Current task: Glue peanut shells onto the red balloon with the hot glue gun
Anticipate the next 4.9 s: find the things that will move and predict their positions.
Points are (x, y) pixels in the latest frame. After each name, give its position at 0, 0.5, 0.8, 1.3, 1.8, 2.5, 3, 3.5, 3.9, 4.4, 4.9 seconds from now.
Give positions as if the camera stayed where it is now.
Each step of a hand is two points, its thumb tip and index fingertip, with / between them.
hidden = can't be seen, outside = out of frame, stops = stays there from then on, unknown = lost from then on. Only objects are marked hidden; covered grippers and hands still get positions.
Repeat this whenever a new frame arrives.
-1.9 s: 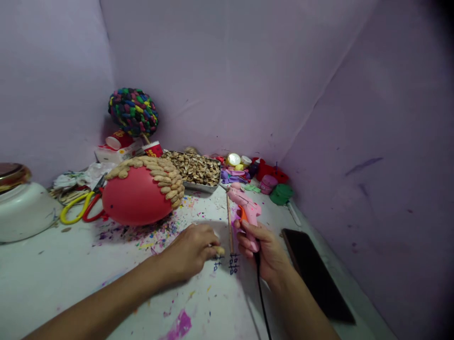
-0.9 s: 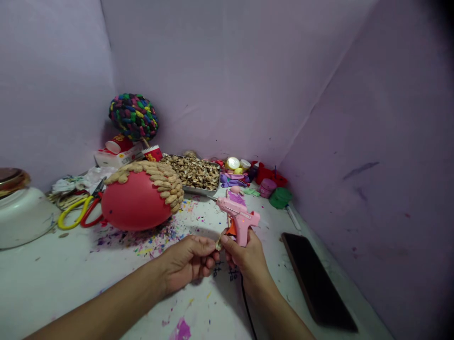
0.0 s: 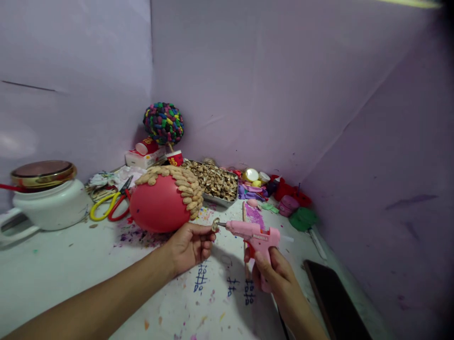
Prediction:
right hand: (254, 250)/(249, 261) (252, 252)/(248, 263) (251, 251)/(247, 262) (252, 251)/(249, 261) (253, 248)/(251, 261) (254, 249)/(255, 261) (254, 249)/(256, 260) (252, 251)/(254, 260) (251, 254)/(253, 263) (252, 255)/(250, 260) (257, 253)/(260, 266)

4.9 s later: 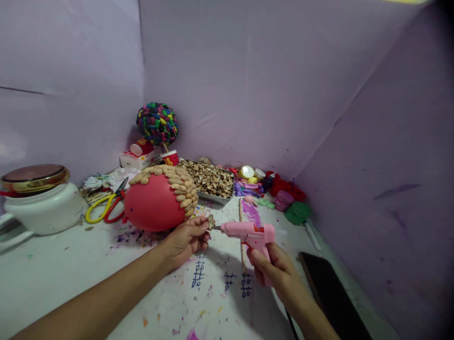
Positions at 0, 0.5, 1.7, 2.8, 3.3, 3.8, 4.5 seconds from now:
pink hot glue gun: (253, 235) (252, 236) (254, 235) (251, 237) (272, 224) (266, 226) (259, 229)
peanut shell: (211, 222) (210, 221) (210, 221) (210, 222) (210, 221) (210, 222) (116, 154)
left hand: (211, 225)/(207, 224) (209, 226)/(207, 222) (208, 227)/(207, 226) (210, 226)/(208, 223) (208, 226)/(206, 224) (213, 228)/(208, 228) (116, 159)/(114, 152)
right hand: (252, 247)/(255, 259) (249, 248)/(252, 257) (250, 247)/(256, 259) (248, 249)/(250, 258) (259, 236)/(264, 240) unknown

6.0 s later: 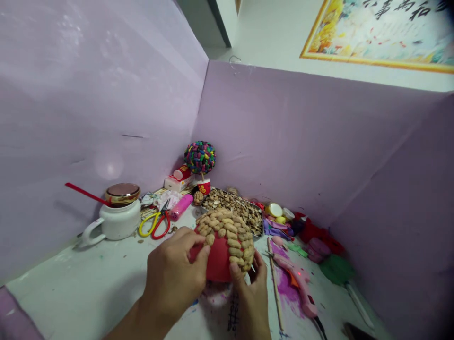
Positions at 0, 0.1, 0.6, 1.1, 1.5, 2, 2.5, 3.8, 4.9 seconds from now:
peanut shell: (210, 240) (211, 242) (217, 244) (221, 244) (221, 243) (220, 242) (229, 241) (240, 247) (227, 243)
left hand: (205, 246)/(208, 247) (207, 247)/(208, 248) (213, 248)/(214, 251) (214, 248)/(217, 251) (214, 248)/(216, 252) (211, 243)/(215, 244) (209, 222)/(210, 211) (222, 250)/(224, 220) (221, 244)/(224, 246)
right hand: (237, 260)/(253, 248) (236, 260)/(252, 249) (236, 260)/(252, 248) (235, 260)/(252, 247) (234, 261)/(251, 248) (233, 260)/(252, 248) (243, 258)/(255, 246) (240, 251)/(259, 239) (237, 259)/(252, 243)

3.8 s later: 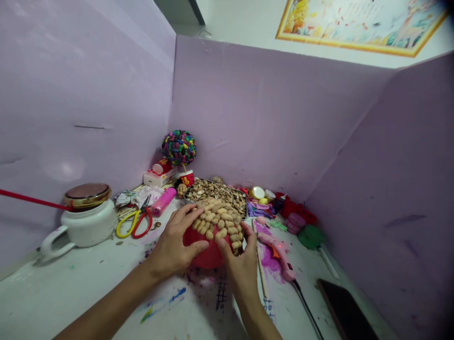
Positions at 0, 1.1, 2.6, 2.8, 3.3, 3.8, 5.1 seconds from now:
red balloon partly covered in peanut shells: (212, 234) (209, 233) (210, 236) (209, 235) (208, 235) (211, 231) (180, 210)
peanut shell: (221, 233) (207, 231) (212, 236) (209, 235) (205, 235) (224, 231) (190, 203)
left hand: (205, 239)/(204, 209) (202, 234)/(204, 234) (207, 237)/(203, 218) (207, 235)/(200, 218) (205, 234)/(200, 217) (195, 225)/(193, 209) (190, 254)/(204, 244)

